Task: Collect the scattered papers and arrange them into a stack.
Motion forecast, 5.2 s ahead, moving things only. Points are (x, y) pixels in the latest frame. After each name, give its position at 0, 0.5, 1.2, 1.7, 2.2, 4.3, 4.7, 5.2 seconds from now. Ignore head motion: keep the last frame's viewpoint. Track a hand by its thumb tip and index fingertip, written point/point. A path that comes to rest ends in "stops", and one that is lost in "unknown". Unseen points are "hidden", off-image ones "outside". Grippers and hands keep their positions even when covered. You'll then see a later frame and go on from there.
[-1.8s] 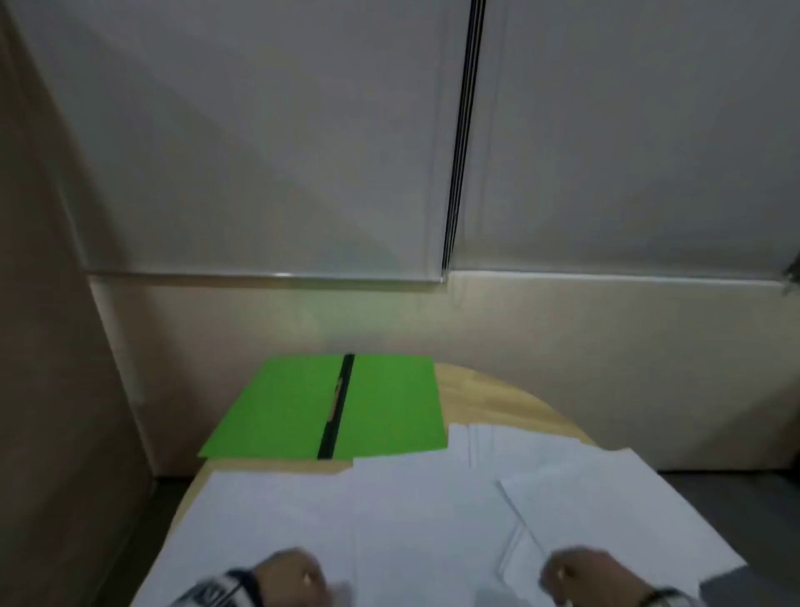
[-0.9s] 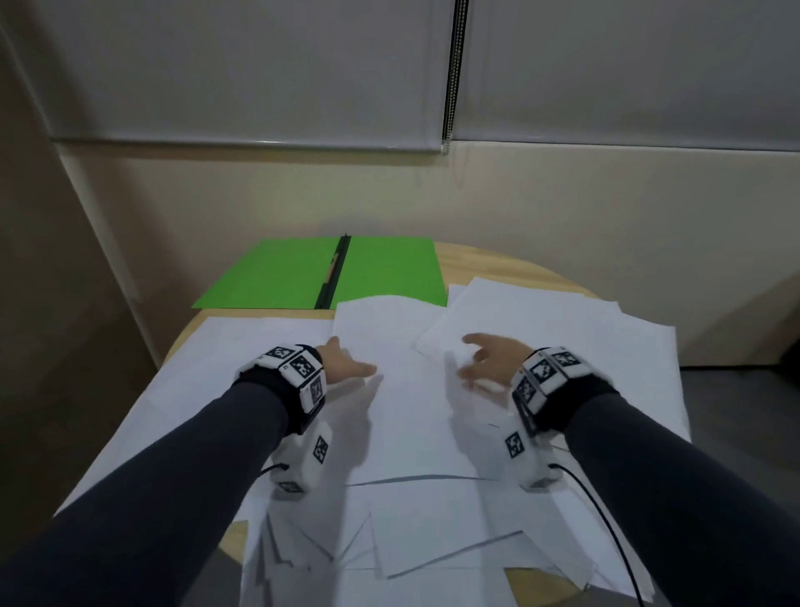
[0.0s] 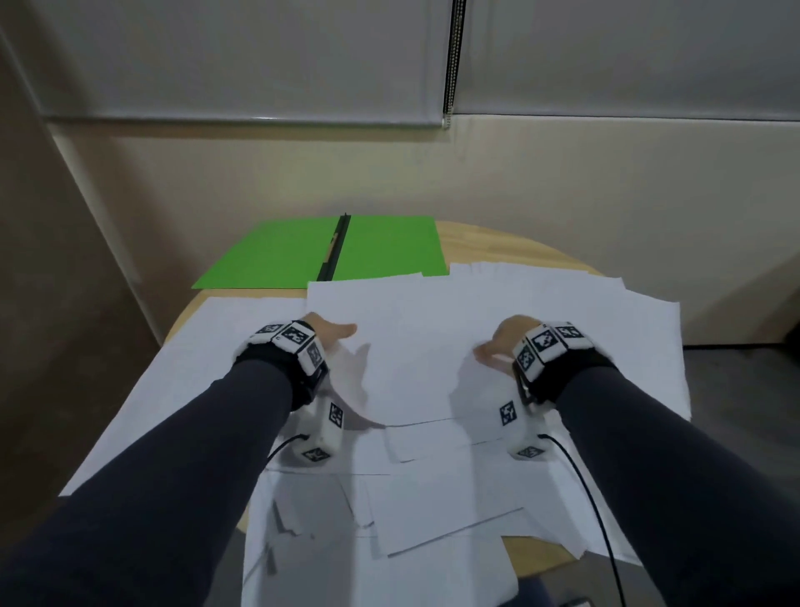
stack of white papers: (406, 348) (401, 342) (400, 241) (436, 107) (414, 202) (397, 354) (390, 375) (397, 355)
few white paper sheets: (644, 344) (644, 344) (644, 344) (644, 344) (644, 344) (518, 243) (445, 238) hidden
left hand: (351, 327)/(317, 332) (336, 349)/(312, 356) (349, 299)/(346, 275) (333, 195)/(323, 161) (353, 244)/(343, 226) (330, 350)/(308, 341) (339, 338)/(323, 338) (341, 347)/(309, 342)
right hand: (472, 357)/(505, 367) (463, 355)/(496, 361) (453, 335)/(452, 315) (472, 226)/(487, 191) (454, 224)/(466, 210) (545, 292)/(557, 277) (475, 274)/(491, 266) (565, 350)/(576, 339)

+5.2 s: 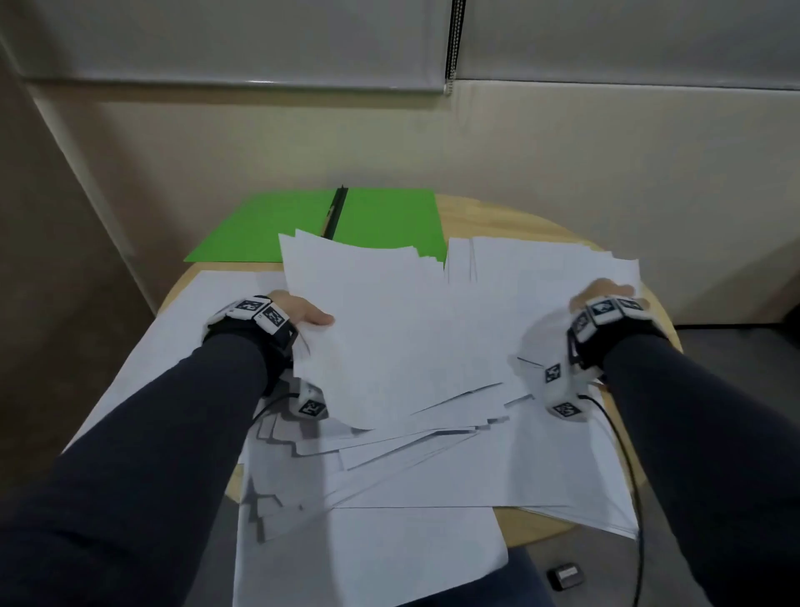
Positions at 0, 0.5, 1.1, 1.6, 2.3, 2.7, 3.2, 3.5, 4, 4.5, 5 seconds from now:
stack of white papers: (394, 332) (386, 336) (386, 334) (387, 333) (398, 331) (392, 344) (367, 367) (376, 361) (392, 351) (394, 274) (400, 232)
bunch of white paper sheets: (531, 300) (527, 293) (515, 300) (516, 282) (556, 104) (479, 40) (423, 87) hidden hidden hidden hidden
left hand: (335, 322)/(303, 317) (328, 318)/(318, 310) (335, 329)/(322, 328) (333, 327)/(311, 324) (333, 329)/(308, 322) (337, 335)/(314, 325) (352, 342)/(325, 338) unknown
right hand: (562, 326)/(574, 316) (547, 334)/(580, 329) (558, 334)/(586, 308) (551, 305)/(556, 316) (607, 142)/(617, 102) (490, 98)/(505, 92) (445, 126)/(441, 132) unknown

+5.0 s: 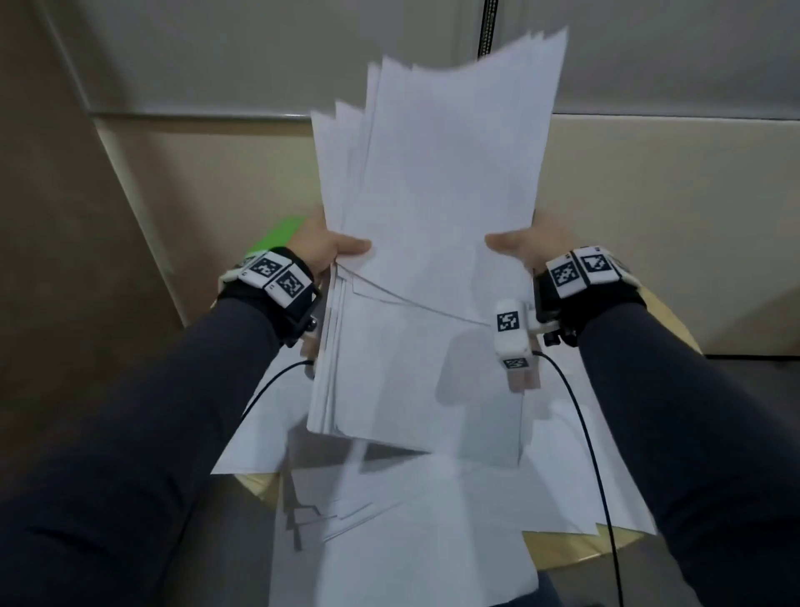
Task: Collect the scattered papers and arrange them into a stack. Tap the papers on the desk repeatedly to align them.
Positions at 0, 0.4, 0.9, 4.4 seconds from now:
stack of white papers: (431, 257) (442, 139) (414, 206) (403, 349)
left hand: (369, 248)/(364, 227) (373, 173)/(353, 143) (368, 248)/(355, 235) (310, 299)/(333, 327)
right hand: (483, 238)/(492, 227) (501, 155)/(517, 129) (464, 243)/(476, 232) (464, 351)/(481, 334)

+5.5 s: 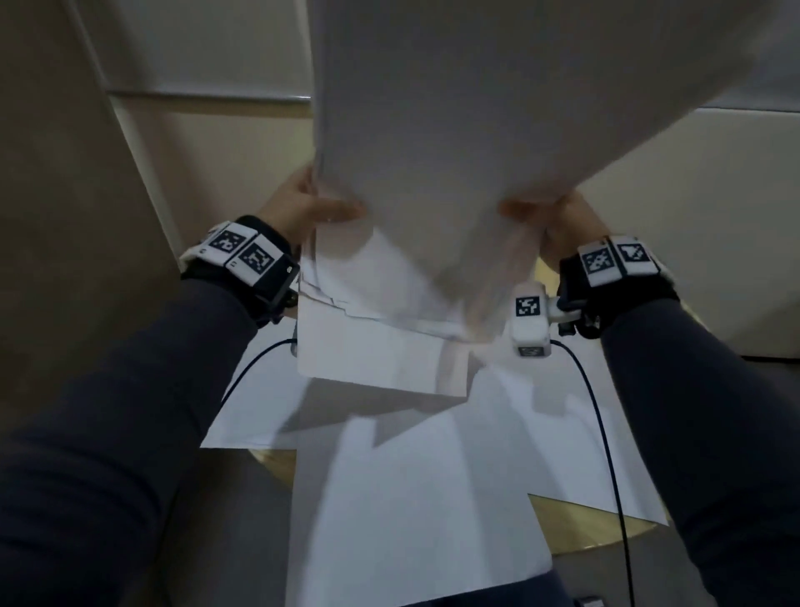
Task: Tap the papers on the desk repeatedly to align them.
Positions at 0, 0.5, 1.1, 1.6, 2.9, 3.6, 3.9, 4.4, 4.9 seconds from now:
stack of white papers: (444, 181) (430, 297) (439, 166) (424, 180) (442, 186) (368, 207) (337, 339) (366, 336) (344, 332)
loose white paper sheets: (431, 494) (431, 494) (431, 494) (431, 494) (431, 494) (431, 494) (470, 451) (473, 436) (504, 392)
left hand: (363, 218)/(364, 175) (371, 260)/(373, 247) (383, 196)/(361, 147) (352, 176)/(343, 173) (377, 186)/(356, 159) (330, 249)/(321, 244) (294, 352)/(284, 357) (326, 343)/(297, 348) (315, 348)/(285, 350)
right hand: (486, 211)/(499, 190) (479, 260)/(491, 268) (504, 159)/(516, 141) (470, 210)/(492, 203) (505, 171)/(523, 154) (532, 297)/(559, 287) (542, 356)/(568, 371) (494, 370)/(517, 343) (549, 344)/(563, 344)

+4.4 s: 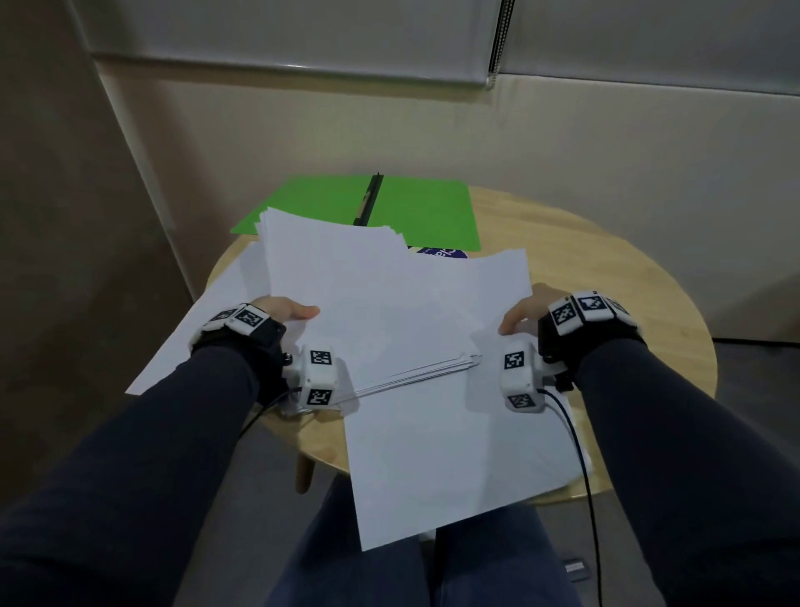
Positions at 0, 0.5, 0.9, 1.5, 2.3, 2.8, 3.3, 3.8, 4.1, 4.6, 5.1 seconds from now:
stack of white papers: (362, 307) (341, 302) (357, 304) (363, 307) (373, 332) (370, 301) (364, 299) (416, 154) (419, 177) (307, 202) (285, 267)
loose white paper sheets: (469, 394) (499, 353) (495, 340) (501, 282) (413, 132) hidden hidden hidden hidden hidden hidden
white paper sheet: hidden hidden hidden hidden (449, 362) (449, 362) (449, 362) (449, 362) (449, 362) (482, 321) (420, 324)
left hand: (324, 312)/(294, 318) (312, 316)/(282, 321) (326, 318)/(293, 324) (328, 321)/(292, 321) (334, 310)/(318, 318) (308, 308)/(299, 319) (317, 316)/(326, 296) (344, 193)/(336, 204) (375, 209)/(352, 205) (258, 234)/(263, 224) (238, 275)/(229, 263)
right hand: (488, 339)/(510, 316) (542, 315)/(556, 316) (524, 304)/(548, 315) (538, 275)/(545, 275) (466, 158)/(492, 145) (445, 285)/(458, 275) (419, 279)/(443, 269) (471, 182)/(484, 194) (466, 216)/(479, 200) (463, 323)/(501, 303) (424, 314)/(450, 286)

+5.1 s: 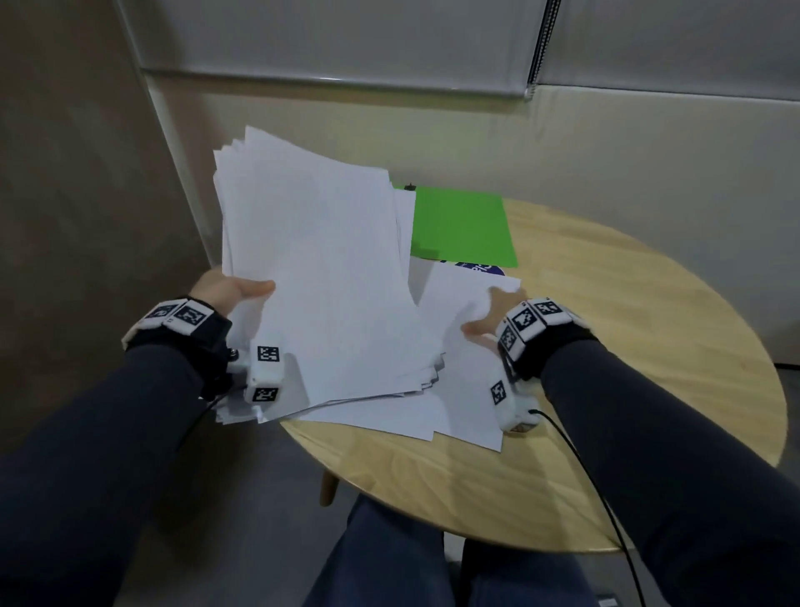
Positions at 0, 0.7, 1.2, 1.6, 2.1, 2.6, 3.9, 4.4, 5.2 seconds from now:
stack of white papers: (322, 282) (422, 309) (443, 329) (428, 341) (421, 341) (421, 342) (491, 188) (483, 203) (485, 212)
left hand: (277, 289)/(268, 276) (367, 307)/(359, 293) (393, 309)/(374, 295) unknown
right hand: (461, 334)/(488, 304) (510, 327)/(525, 335) (533, 298)/(538, 332) (515, 327)/(519, 330) (506, 331)/(509, 340) (493, 337)/(513, 351) (548, 235)/(553, 211) (552, 235)/(558, 204) (543, 231)/(549, 214)

